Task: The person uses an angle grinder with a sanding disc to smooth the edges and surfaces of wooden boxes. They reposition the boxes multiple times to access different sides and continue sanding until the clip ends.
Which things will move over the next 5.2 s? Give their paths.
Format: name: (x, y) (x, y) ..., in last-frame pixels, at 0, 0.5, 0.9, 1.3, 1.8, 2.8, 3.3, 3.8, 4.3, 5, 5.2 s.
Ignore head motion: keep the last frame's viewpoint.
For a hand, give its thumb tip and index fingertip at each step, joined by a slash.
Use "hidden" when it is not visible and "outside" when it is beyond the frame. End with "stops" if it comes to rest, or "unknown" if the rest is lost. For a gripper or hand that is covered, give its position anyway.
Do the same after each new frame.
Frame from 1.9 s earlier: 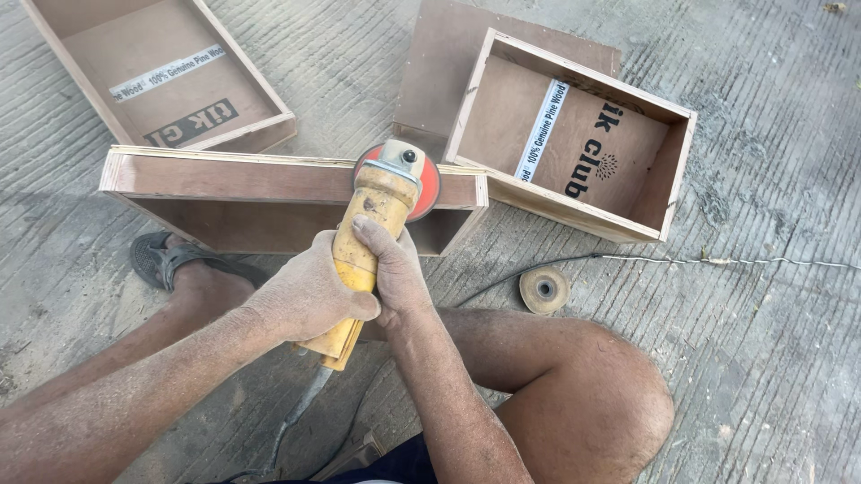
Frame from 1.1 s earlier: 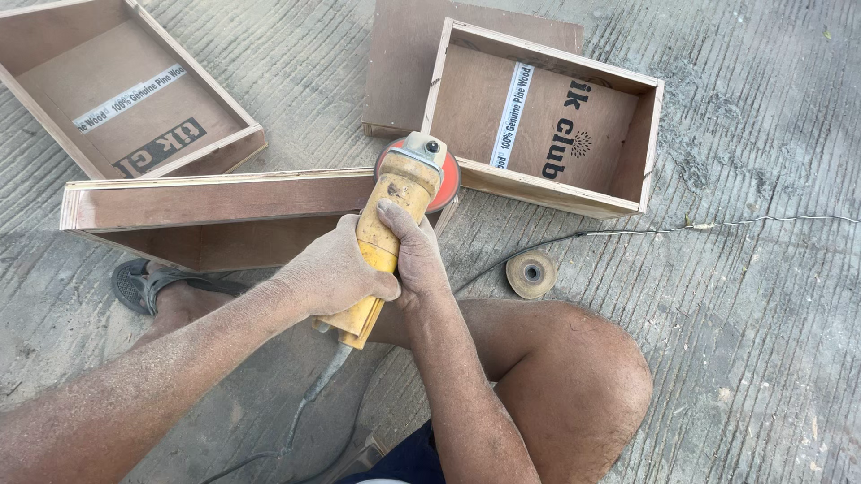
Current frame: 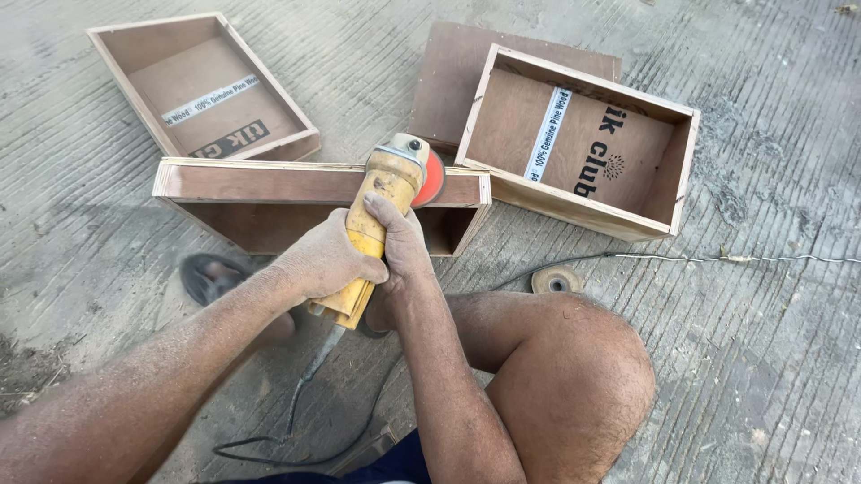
yellow angle grinder: (375, 218) (380, 230) (413, 219) (420, 213) (423, 214) (406, 207) (364, 210) (283, 223) (370, 222) (386, 216) (397, 213)
left hand: (386, 278)/(354, 226) (391, 292)/(374, 244) (416, 287)/(385, 231) (423, 280)/(387, 224) (427, 278)/(391, 221) (417, 270)/(378, 217) (376, 276)/(339, 228) (297, 287)/(261, 244) (378, 287)/(340, 235) (396, 281)/(356, 234) (404, 279)/(366, 228)
right hand: (371, 195)/(367, 190) (375, 209)/(371, 197) (415, 200)/(406, 194) (419, 196)/(409, 191) (423, 195)/(416, 189) (409, 187)/(399, 184) (362, 193)/(357, 188) (271, 206)/(271, 201) (366, 202)/(362, 198) (381, 199)/(375, 197) (395, 193)/(386, 189)

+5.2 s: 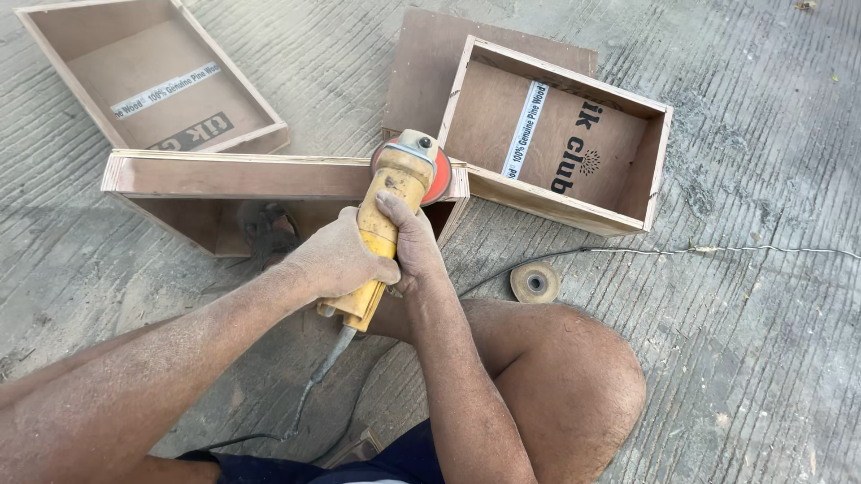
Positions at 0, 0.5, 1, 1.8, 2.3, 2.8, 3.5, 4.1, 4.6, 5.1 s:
yellow angle grinder: (385, 215) (373, 215) (286, 215) (158, 224) (291, 220) (370, 226) (315, 224) (62, 257) (116, 255) (37, 259)
left hand: (393, 280)/(353, 231) (388, 281)/(341, 235) (297, 278)/(259, 234) (189, 279)/(174, 252) (311, 283)/(268, 243) (380, 293)/(340, 247) (322, 291)/(286, 242) (99, 313)/(96, 286) (144, 316)/(106, 287) (79, 317)/(58, 295)
right hand: (383, 195)/(373, 192) (372, 198)/(360, 197) (281, 193)/(276, 193) (142, 202)/(147, 199) (283, 200)/(281, 199) (365, 208)/(357, 209) (318, 202)/(303, 207) (37, 237)/(43, 237) (95, 236)/(98, 235) (8, 239)/(12, 238)

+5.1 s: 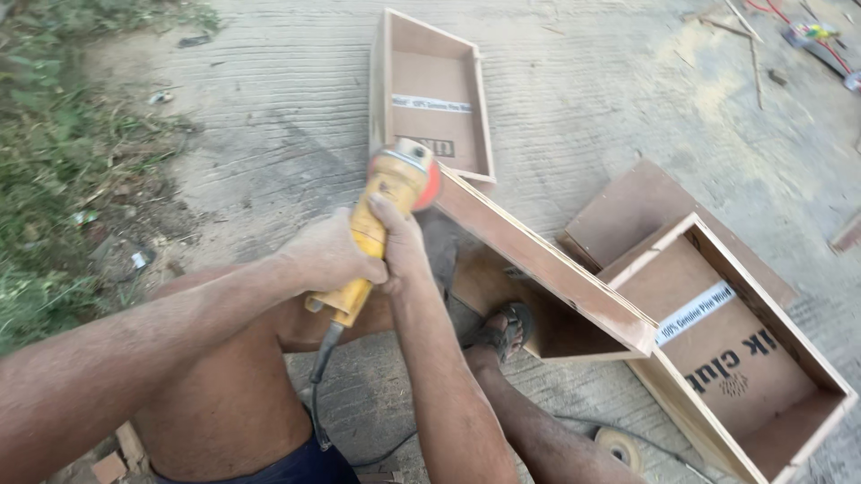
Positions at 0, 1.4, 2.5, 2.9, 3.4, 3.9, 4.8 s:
yellow angle grinder: (378, 221) (492, 292) (448, 263) (503, 301) (524, 308) (408, 240) (409, 220)
left hand: (382, 282)/(361, 249) (482, 363)/(456, 297) (448, 326)/(417, 271) (498, 370)/(467, 302) (503, 379)/(482, 309) (404, 305)/(380, 255) (416, 279)/(381, 234)
right hand: (378, 199)/(368, 194) (500, 276)/(474, 274) (454, 239)/(442, 234) (512, 280)/(497, 273) (532, 294)/(511, 286) (404, 214)/(395, 211) (416, 191)/(396, 193)

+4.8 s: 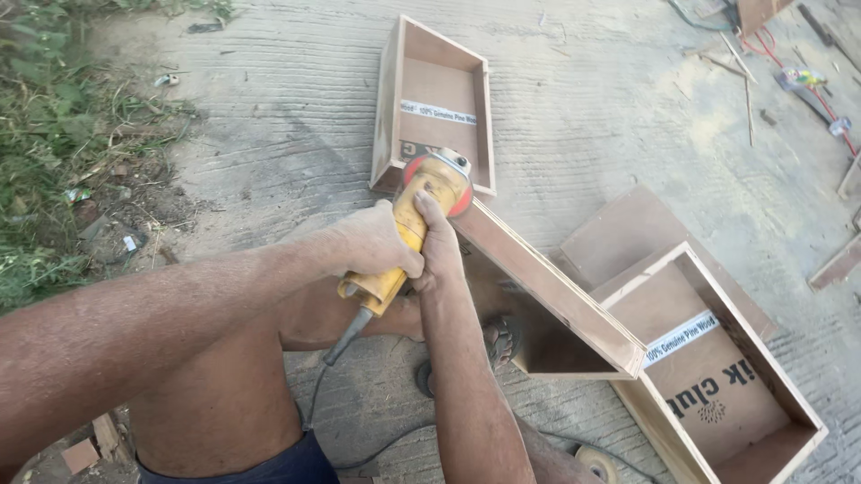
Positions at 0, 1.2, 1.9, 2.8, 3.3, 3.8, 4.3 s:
yellow angle grinder: (414, 219) (451, 271) (562, 353) (557, 347) (391, 221) (429, 254) (379, 212)
left hand: (418, 275)/(386, 231) (446, 331)/(414, 273) (547, 421)/(523, 348) (548, 412)/(523, 342) (395, 278)/(380, 245) (426, 310)/(403, 271) (385, 265)/(363, 234)
right hand: (423, 192)/(403, 193) (460, 250)/(445, 245) (572, 337)/(556, 325) (573, 332)/(545, 319) (393, 200)/(385, 198) (438, 232)/(420, 229) (382, 188)/(370, 188)

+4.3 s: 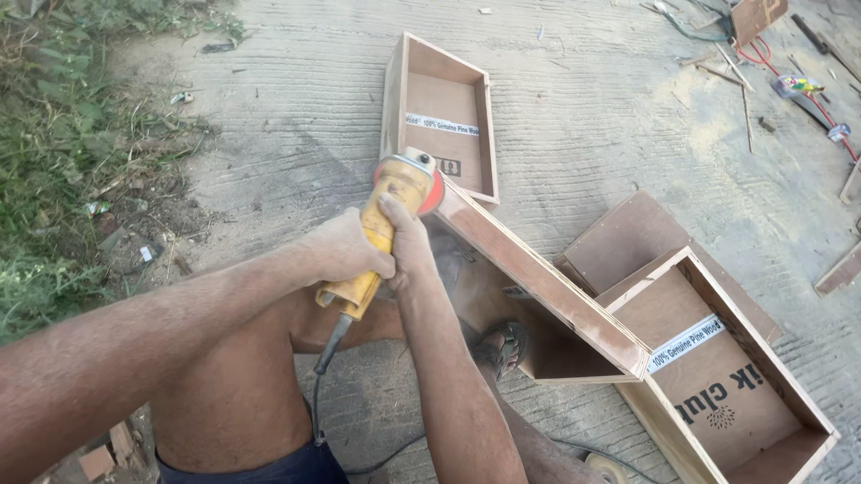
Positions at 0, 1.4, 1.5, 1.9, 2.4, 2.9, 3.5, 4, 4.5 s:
yellow angle grinder: (385, 223) (715, 450) (722, 480) (669, 468) outside outside (560, 373) (397, 243) (414, 259)
left hand: (392, 276)/(370, 245) outside/(676, 415) (644, 409)/(624, 335) (468, 255)/(462, 192) (570, 386)/(574, 303) (516, 328)/(527, 261) (455, 280)/(436, 245) (395, 281)/(394, 271) (408, 297)/(406, 281)
right hand: (387, 200)/(375, 200) (739, 454)/(731, 428) (755, 478)/(741, 444) (691, 474)/(667, 438) outside/(694, 471) outside/(697, 464) (570, 373)/(560, 346) (398, 226)/(389, 223) (418, 241)/(408, 234)

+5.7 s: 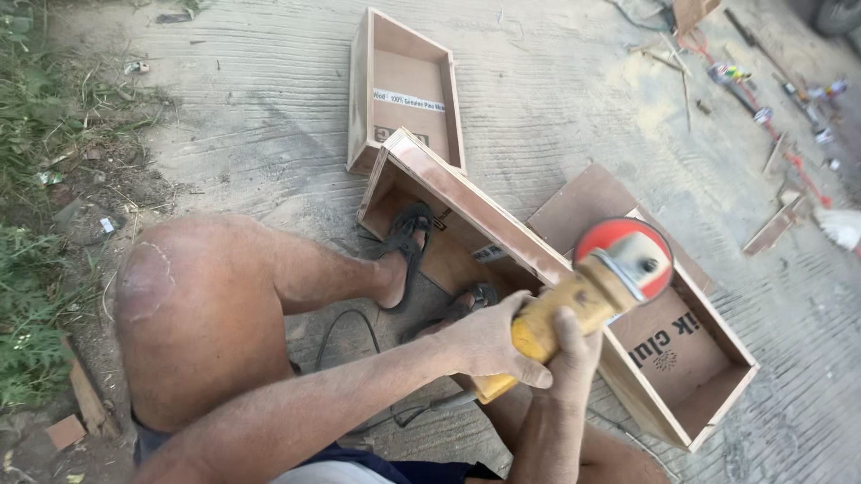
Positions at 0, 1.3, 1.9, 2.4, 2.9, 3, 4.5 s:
yellow angle grinder: (565, 312) (301, 212) (369, 218) (385, 242) (394, 229) (395, 235) (384, 265)
open plywood box: (464, 235) (503, 234) (600, 255) (649, 295) (677, 363) (677, 363) (837, 422)
left hand: (546, 393)/(535, 320) (326, 241)/(324, 225) (384, 252)/(377, 232) (394, 278)/(396, 265) (406, 267)/(405, 248) (404, 273)/(400, 249) (390, 306)/(386, 282)
right hand: (568, 313)/(573, 286) (588, 210)/(578, 202) (703, 269)/(698, 255) (773, 360)/(779, 349) (790, 472)/(794, 448) outside/(797, 457) outside

